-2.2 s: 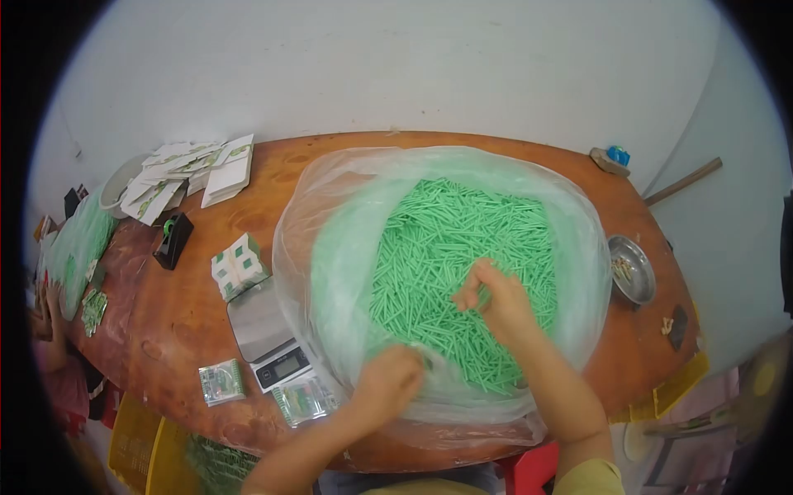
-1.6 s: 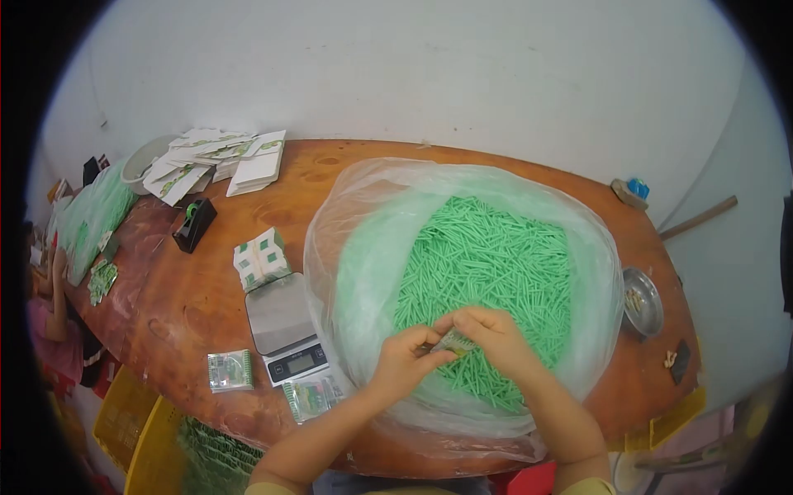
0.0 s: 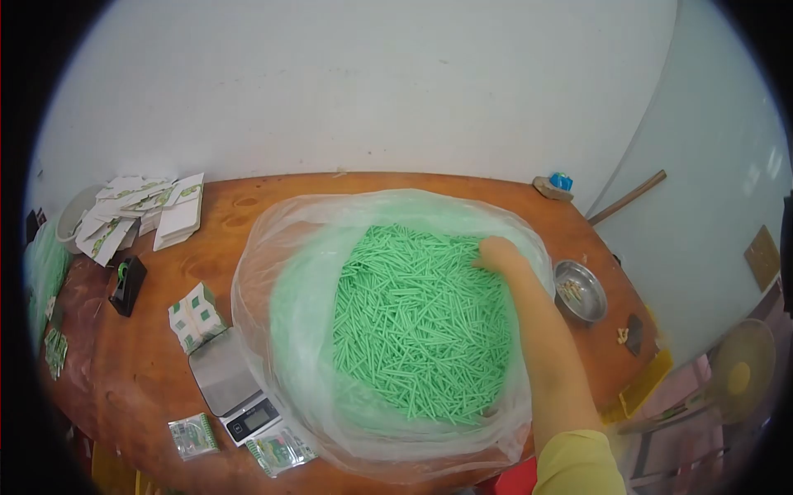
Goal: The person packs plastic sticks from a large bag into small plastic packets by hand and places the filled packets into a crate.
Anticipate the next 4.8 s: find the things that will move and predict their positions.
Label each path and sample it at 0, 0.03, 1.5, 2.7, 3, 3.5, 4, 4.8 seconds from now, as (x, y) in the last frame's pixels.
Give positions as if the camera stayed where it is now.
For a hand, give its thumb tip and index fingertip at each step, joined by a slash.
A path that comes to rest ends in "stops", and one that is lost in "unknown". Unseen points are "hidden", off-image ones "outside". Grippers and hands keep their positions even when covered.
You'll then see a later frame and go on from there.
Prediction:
small green printed plastic packet: (280, 450) (280, 450) (407, 358) hidden hidden hidden hidden hidden
bunch of green plastic sticks: hidden hidden hidden hidden hidden hidden (394, 313) (440, 316)
left hand: outside/(163, 488) outside/(163, 488) (402, 377)/(382, 369) outside outside outside (203, 487)/(193, 474) (301, 336)/(293, 300)
right hand: (479, 265)/(486, 259) (479, 265)/(486, 259) (447, 280)/(435, 304) (479, 329)/(481, 310) (402, 325)/(403, 323) (369, 345)/(383, 335) (391, 326)/(397, 317) (424, 334)/(433, 324)

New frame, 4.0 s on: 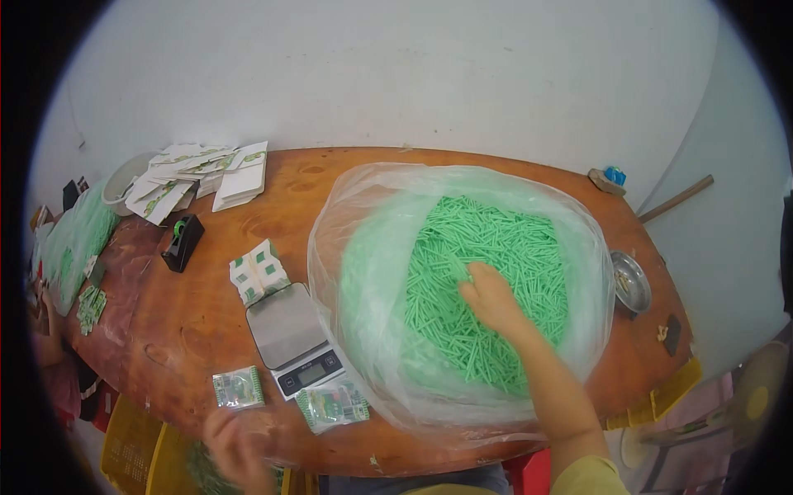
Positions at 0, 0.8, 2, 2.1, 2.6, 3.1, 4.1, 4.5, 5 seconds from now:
small green printed plastic packet: (335, 406) (335, 406) (456, 338) (455, 336) hidden hidden hidden hidden hidden
bunch of green plastic sticks: (465, 275) (510, 278) (492, 307) (487, 311) hidden hidden hidden hidden hidden
left hand: (248, 434)/(241, 419) (394, 274)/(384, 245) (450, 357)/(434, 345) (454, 354)/(439, 343) (376, 423)/(373, 401) (198, 473)/(201, 477) (208, 457)/(207, 452) (315, 435)/(318, 431) (475, 284)/(467, 239)
right hand: (462, 286)/(467, 279) (495, 293)/(503, 286) (497, 271)/(482, 296) (482, 284)/(466, 297) (399, 417)/(392, 410) (440, 359)/(436, 354) (485, 295)/(473, 292) (489, 283)/(483, 280) (482, 284)/(477, 280)

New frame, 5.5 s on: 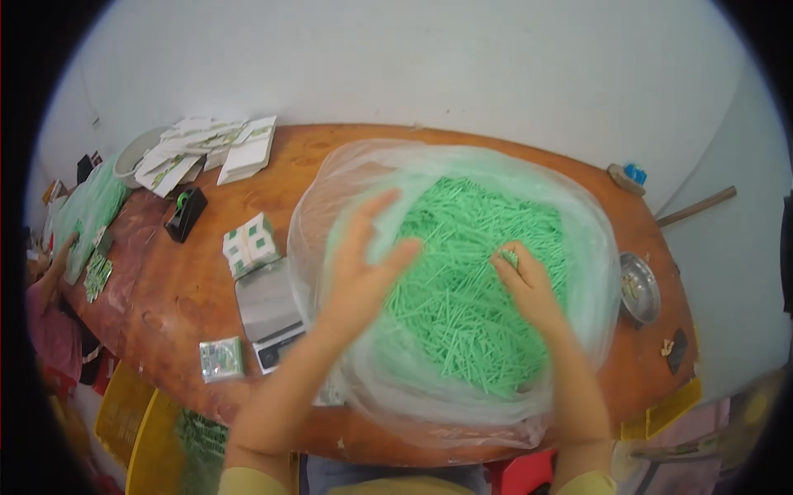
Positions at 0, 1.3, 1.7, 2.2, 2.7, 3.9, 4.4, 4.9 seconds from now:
small green printed plastic packet: (330, 394) (451, 317) (446, 306) (374, 312) (376, 333) (253, 417) hidden hidden
bunch of green plastic sticks: (509, 259) (478, 294) (448, 299) hidden hidden hidden hidden hidden
left hand: (402, 236)/(384, 199) (438, 335)/(424, 325) (440, 316)/(433, 308) (349, 318)/(370, 291) (344, 348)/(355, 327) (221, 426)/(215, 412) (187, 444)/(185, 448) (165, 427)/(159, 424)
right hand: (489, 269)/(489, 260) (486, 257)/(469, 271) (451, 290)/(441, 290) (457, 348)/(456, 329) (463, 313)/(456, 299) (250, 453)/(228, 451) (374, 352)/(370, 347) (454, 225)/(458, 213)

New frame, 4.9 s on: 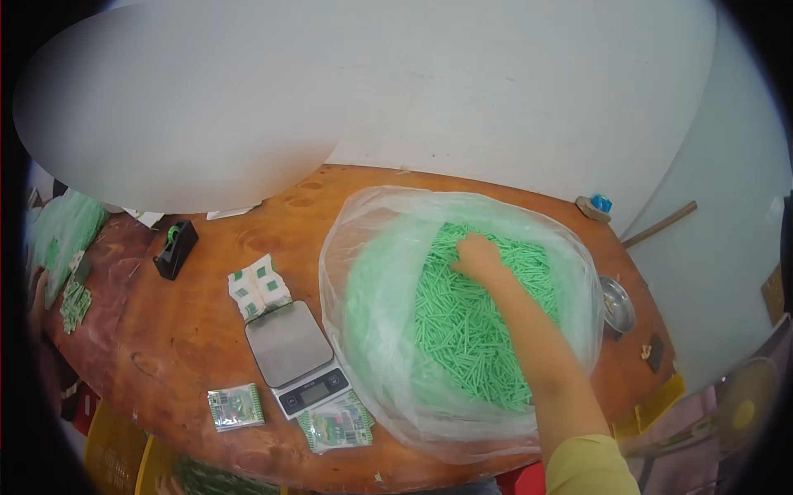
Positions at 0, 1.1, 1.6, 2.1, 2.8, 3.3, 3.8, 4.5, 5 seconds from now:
small green printed plastic packet: (337, 424) (337, 424) (337, 424) (337, 424) (341, 423) (358, 433) (472, 364) (439, 367) (446, 383)
bunch of green plastic sticks: hidden (520, 273) (475, 293) (506, 293) (501, 302) (516, 316) (497, 337) hidden hidden
left hand: (174, 480)/(165, 476) (443, 290)/(429, 267) (357, 333)/(358, 320) (443, 276)/(475, 271) (343, 449)/(344, 432) (353, 438)/(354, 433) (471, 374)/(460, 365) (428, 383)/(424, 373) (438, 391)/(440, 375)
right hand: (460, 265)/(463, 254) (507, 287)/(510, 279) (472, 300)/(481, 289) (490, 289)/(490, 288) (477, 316)/(475, 309) (493, 315)/(493, 313) (488, 329)/(474, 328) (484, 301)/(484, 298) (478, 392)/(468, 379)

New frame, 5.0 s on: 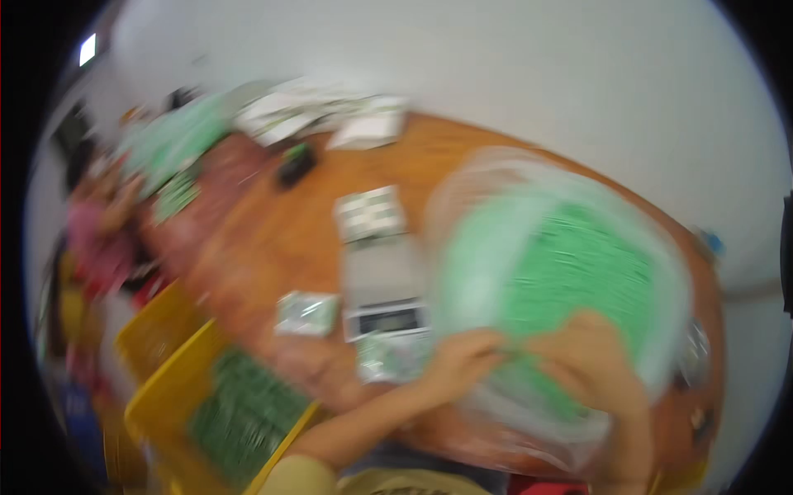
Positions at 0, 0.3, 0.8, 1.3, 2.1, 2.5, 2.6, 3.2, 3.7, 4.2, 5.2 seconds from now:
small green printed plastic packet: (393, 356) (393, 356) (393, 356) (393, 356) (393, 356) (393, 356) (393, 356) hidden hidden (392, 357) (547, 351)
bunch of green plastic sticks: hidden hidden hidden hidden (581, 289) hidden hidden hidden hidden (584, 312) (590, 337)
left hand: (502, 358)/(510, 343) (427, 393)/(438, 367) (217, 380)/(217, 379) (202, 364)/(199, 363) (327, 359)/(330, 351) (453, 377)/(461, 368) (454, 382)/(463, 375) (621, 289)/(614, 236) (452, 281)/(454, 254) (387, 388)/(395, 374) (542, 359)/(534, 348)
right hand: (539, 369)/(535, 349) (425, 404)/(405, 398) (526, 357)/(524, 348) (551, 350)/(548, 327) (575, 304)/(580, 301) (555, 343)/(560, 337) (556, 346)/(560, 339) (591, 286)/(592, 279) (568, 333)/(571, 327) (564, 310)/(564, 311) (574, 322)/(552, 329)

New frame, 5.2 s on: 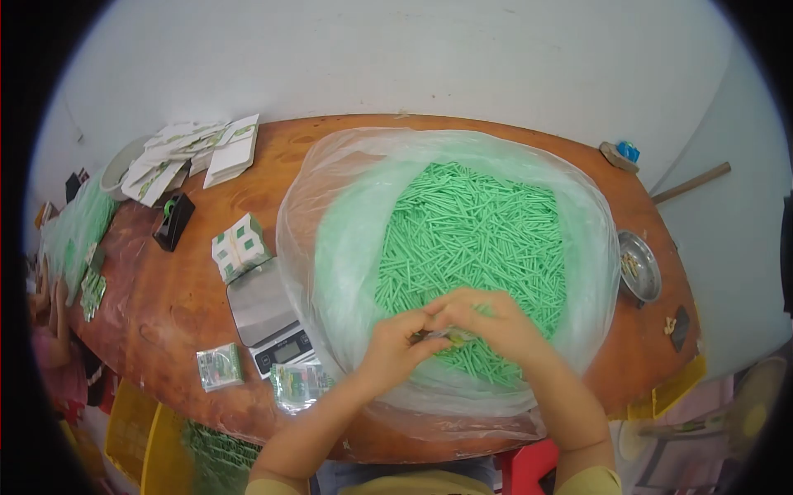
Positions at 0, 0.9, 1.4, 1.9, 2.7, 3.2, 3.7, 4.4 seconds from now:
small green printed plastic packet: (446, 334) (458, 324) (449, 318) (199, 432) hidden hidden hidden hidden
bunch of green plastic sticks: (483, 311) (495, 299) (450, 310) hidden hidden hidden hidden hidden
left hand: (446, 343)/(433, 334) (458, 335)/(444, 325) (438, 316)/(451, 307) (201, 431)/(197, 421) (170, 444)/(169, 443) (211, 425)/(208, 415) (269, 420)/(270, 415) (286, 425)/(287, 420)
right hand: (452, 301)/(434, 313) (471, 286)/(445, 283) (465, 328)/(463, 270) (304, 414)/(287, 396) (494, 330)/(502, 310) (505, 330)/(505, 311) (491, 277)/(489, 255) (464, 291)/(480, 271)

